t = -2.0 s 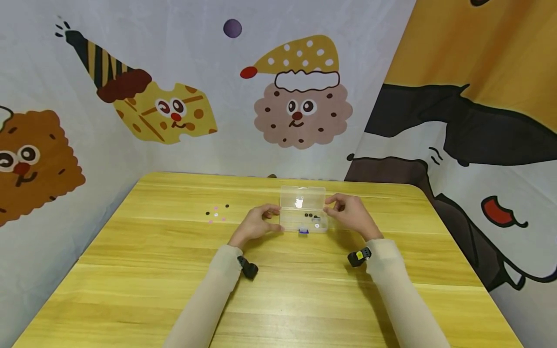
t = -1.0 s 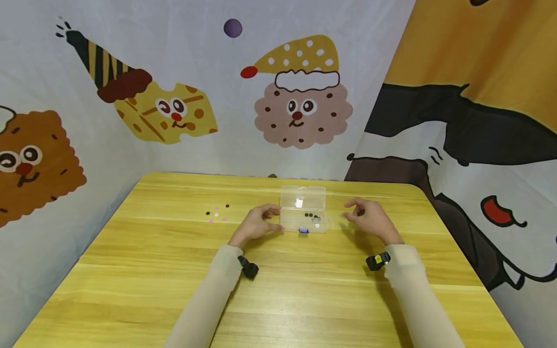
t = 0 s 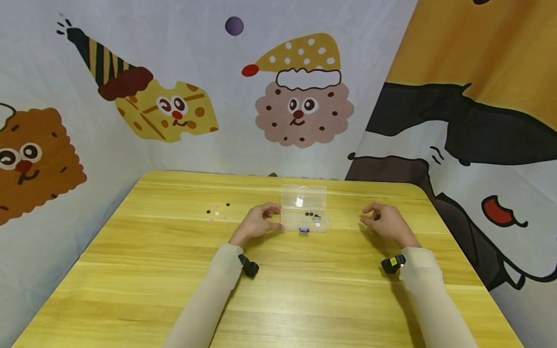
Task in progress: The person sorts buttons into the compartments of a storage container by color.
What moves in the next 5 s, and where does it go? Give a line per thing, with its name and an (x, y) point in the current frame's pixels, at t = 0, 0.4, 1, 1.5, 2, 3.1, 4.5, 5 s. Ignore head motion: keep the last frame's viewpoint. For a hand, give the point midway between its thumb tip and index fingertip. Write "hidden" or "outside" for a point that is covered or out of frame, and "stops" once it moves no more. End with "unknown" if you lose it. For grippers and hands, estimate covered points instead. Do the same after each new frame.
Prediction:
right hand: (365, 217) (366, 222) (366, 224) (366, 224) (365, 224) (368, 224) (372, 231) (371, 230)

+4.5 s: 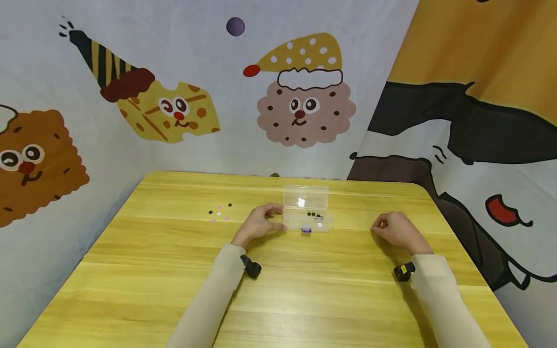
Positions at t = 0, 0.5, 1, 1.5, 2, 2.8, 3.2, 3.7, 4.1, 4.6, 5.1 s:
small pink button: hidden hidden hidden (364, 228) (357, 224) (338, 216) (332, 214) (322, 212) (313, 212) (305, 214) (305, 216)
right hand: (374, 231) (373, 230) (372, 229) (368, 226) (361, 223) (340, 217) (334, 215) (324, 213) (314, 213) (307, 215) (307, 216)

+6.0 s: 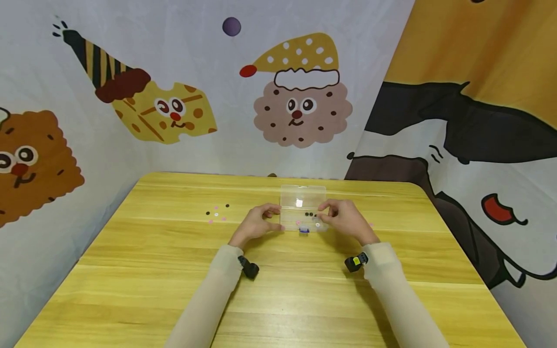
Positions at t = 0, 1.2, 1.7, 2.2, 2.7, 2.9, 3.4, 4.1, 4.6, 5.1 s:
right hand: (320, 216) (350, 217) (361, 218) (371, 219) (377, 222) (375, 224) stops

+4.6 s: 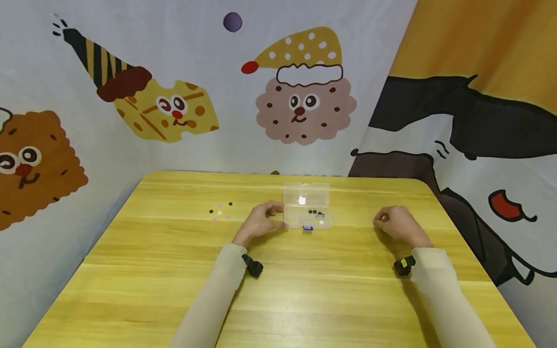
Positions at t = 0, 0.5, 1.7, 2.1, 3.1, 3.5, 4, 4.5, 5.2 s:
small pink button: (375, 222) (374, 223) (363, 216) (355, 213) (328, 209) (315, 208) (305, 209) (300, 212) (296, 222)
right hand: (377, 223) (377, 224) (365, 218) (358, 216) (329, 212) (318, 211) (307, 211) (301, 212) (308, 209)

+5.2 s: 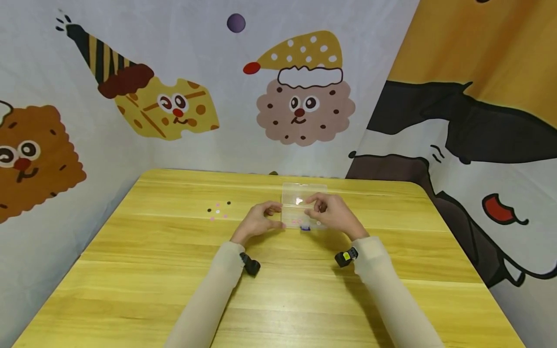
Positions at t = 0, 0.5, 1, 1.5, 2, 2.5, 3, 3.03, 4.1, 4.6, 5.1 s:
left hand: (286, 217) (286, 217) (286, 217) (286, 217) (286, 217) (287, 217) (287, 217) (287, 217) (276, 211) (256, 206) (231, 207)
right hand: (307, 209) (317, 208) (325, 211) (327, 216) stops

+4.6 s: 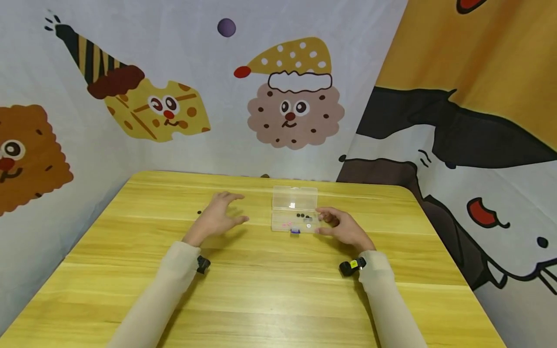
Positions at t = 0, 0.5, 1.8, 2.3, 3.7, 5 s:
left hand: (246, 208) (221, 210) (203, 221) stops

